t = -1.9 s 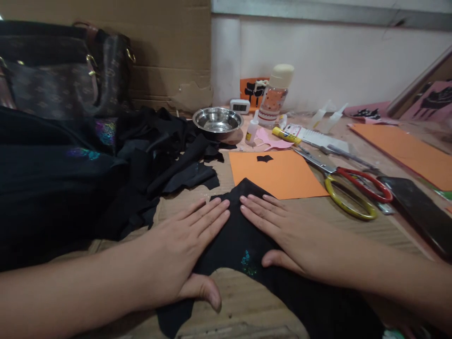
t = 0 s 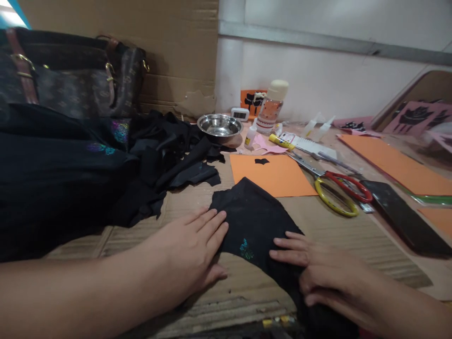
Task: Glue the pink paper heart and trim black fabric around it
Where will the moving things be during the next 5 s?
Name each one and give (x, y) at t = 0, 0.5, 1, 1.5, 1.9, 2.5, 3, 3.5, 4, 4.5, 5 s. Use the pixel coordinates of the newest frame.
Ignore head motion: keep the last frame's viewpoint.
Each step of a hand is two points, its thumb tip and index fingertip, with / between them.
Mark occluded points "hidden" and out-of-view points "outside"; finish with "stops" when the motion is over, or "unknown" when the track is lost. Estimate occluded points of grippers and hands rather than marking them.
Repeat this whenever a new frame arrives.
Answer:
black fabric piece with pink paper heart: (251, 226) (254, 227) (256, 229) (257, 228) (258, 229) (257, 229) (247, 214) (240, 173) (250, 160) (239, 162) (239, 167)
left hand: (228, 271)/(226, 226) (226, 265)/(226, 225) (227, 255)/(228, 220) (225, 248)/(228, 220) (227, 250)/(228, 218) (225, 248)/(228, 221) (228, 243)/(230, 209) (247, 183)/(240, 191) (263, 134)/(252, 151) (259, 154)/(246, 152) (260, 147)/(251, 152)
right hand: (297, 297)/(296, 300) outside/(305, 334) (307, 300)/(295, 267) (296, 292)/(307, 301) (306, 271)/(303, 259) (294, 278)/(301, 296) (281, 181)/(283, 189) (237, 88)/(240, 96) (331, 182)/(323, 178) (331, 194)/(317, 182) (327, 183)/(319, 173)

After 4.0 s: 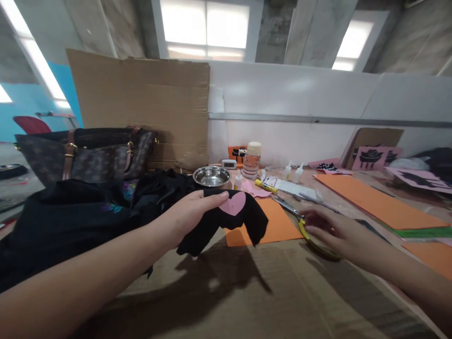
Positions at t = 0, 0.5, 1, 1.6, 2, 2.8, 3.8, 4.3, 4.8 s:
black fabric piece with pink paper heart: (227, 213) (220, 214) (219, 220) (222, 217) (226, 213) (233, 235) (242, 258) (243, 245) (213, 189)
scissors with red and yellow handles: (298, 215) (302, 215) (301, 215) (328, 211) (278, 205) (280, 219) (265, 231) (276, 207) (273, 211)
left hand: (233, 195)/(230, 204) (232, 209)/(227, 205) (231, 205)/(228, 206) (223, 195)/(227, 206) (222, 193)/(235, 208) (236, 211)/(243, 213) (248, 248)/(250, 261) (244, 230)/(246, 232) (212, 182)/(198, 191)
right hand: (302, 224)/(298, 220) (316, 234)/(303, 222) (309, 224)/(300, 213) (320, 224)/(314, 208) (264, 213)/(266, 204) (254, 230)/(264, 214) (238, 247)/(250, 231) (266, 211)/(261, 208) (282, 215)/(240, 221)

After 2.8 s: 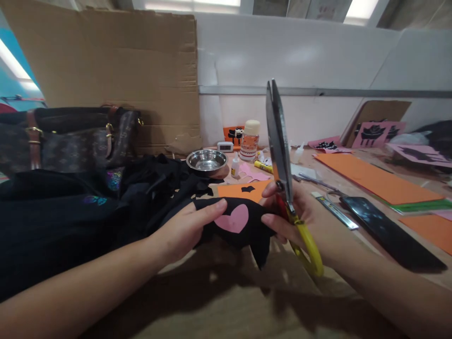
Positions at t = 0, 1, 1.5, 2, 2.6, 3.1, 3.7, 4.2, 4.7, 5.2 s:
black fabric piece with pink paper heart: (233, 224) (244, 248) (244, 233) (206, 174) (202, 174) (202, 172) (209, 180) (209, 178) (208, 175) (214, 184)
scissors with red and yellow handles: (289, 205) (270, 220) (286, 191) (279, 196) (261, 221) (261, 224) (261, 223) (261, 220) stops
left hand: (235, 197)/(243, 199) (250, 236)/(252, 250) (244, 217)/(246, 219) (204, 165)/(189, 176) (198, 161)/(179, 181) (219, 176)/(221, 175) (232, 188)/(229, 182) (226, 188)/(222, 178) (221, 185)/(220, 174) (230, 197)/(227, 178)
right hand: (256, 217)/(267, 198) (239, 237)/(251, 217) (272, 196)/(263, 192) (289, 200)/(240, 207) (261, 256)/(245, 240) (256, 254)/(239, 238) (258, 237)/(239, 243) (273, 227)/(243, 241) (269, 229)/(243, 240) (274, 223)/(244, 236)

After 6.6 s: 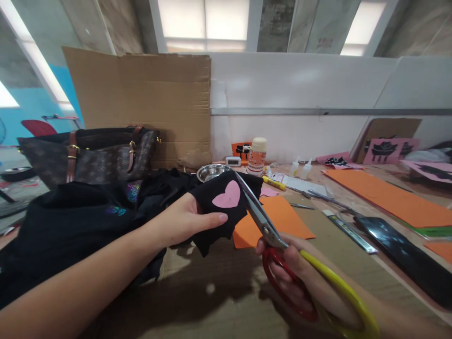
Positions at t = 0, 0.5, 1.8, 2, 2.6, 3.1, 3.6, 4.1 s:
black fabric piece with pink paper heart: (225, 202) (220, 201) (218, 213) (218, 213) (219, 215) (216, 209) (211, 209) (212, 217)
scissors with red and yellow handles: (271, 234) (269, 236) (266, 241) (266, 241) (267, 242) (268, 241) (266, 246) (263, 250)
left hand: (236, 218)/(235, 196) (227, 218)/(229, 199) (217, 234)/(220, 214) (216, 233)/(222, 215) (215, 237)/(222, 217) (210, 227)/(213, 210) (197, 222)/(220, 202) (198, 230)/(220, 212)
right hand: (281, 245)/(257, 254) (282, 245)/(255, 258) (281, 249)/(251, 260) (283, 251)/(251, 261) (278, 252)/(254, 264) (277, 254)/(254, 264) (274, 263)/(255, 265) (272, 267)/(255, 271)

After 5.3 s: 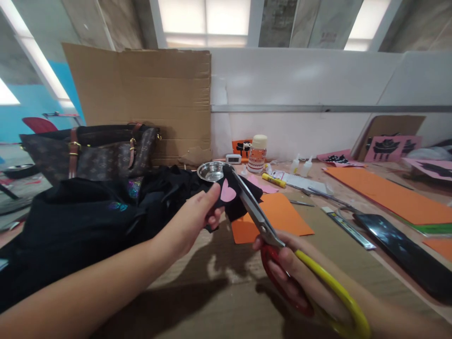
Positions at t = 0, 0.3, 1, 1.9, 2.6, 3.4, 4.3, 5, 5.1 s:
black fabric piece with pink paper heart: (230, 196) (225, 196) (223, 199) (221, 200) (224, 205) (223, 204) (225, 207) stops
scissors with red and yellow handles: (268, 233) (267, 235) (266, 239) stops
left hand: (229, 186)/(221, 206) (221, 180)/(219, 184) (224, 181)/(220, 183) (226, 181)/(221, 189) (231, 193)/(226, 204) (229, 188)/(223, 202) (225, 203)/(225, 201) (226, 193)/(225, 194) (226, 192)/(225, 194)
right hand: (276, 246)/(255, 253) (272, 245)/(253, 252) (279, 249)/(252, 258) (275, 257)/(249, 261) (279, 251)/(249, 258) (279, 254)/(250, 260) (282, 248)/(250, 256) (279, 247)/(250, 256) (277, 247)/(250, 257)

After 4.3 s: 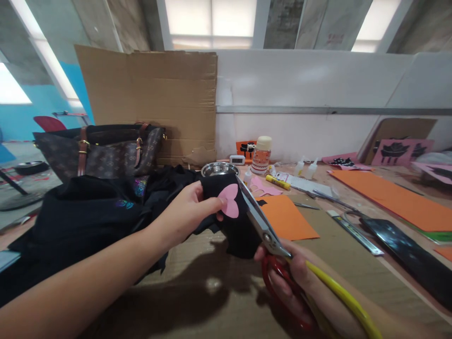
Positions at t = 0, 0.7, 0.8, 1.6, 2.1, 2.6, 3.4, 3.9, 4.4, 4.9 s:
black fabric piece with pink paper heart: (230, 207) (232, 208) (232, 209) (232, 209) (228, 204) (225, 199) (226, 204) (226, 203) (227, 196) (227, 202)
left hand: (230, 203)/(230, 201) (232, 193)/(231, 194) (232, 192)/(231, 195) (233, 199)/(231, 195) (228, 190)/(226, 185) (222, 184)/(222, 168) (229, 191)/(227, 172) (227, 182)/(225, 168) (233, 188)/(222, 174) (231, 183)/(222, 177)
right hand: (288, 250)/(254, 257) (286, 249)/(255, 258) (283, 249)/(254, 259) (284, 250)/(254, 262) (284, 258)/(255, 263) (281, 254)/(252, 265) (280, 257)/(252, 266) (281, 262)/(253, 265) (282, 258)/(254, 263) (282, 263)/(254, 265)

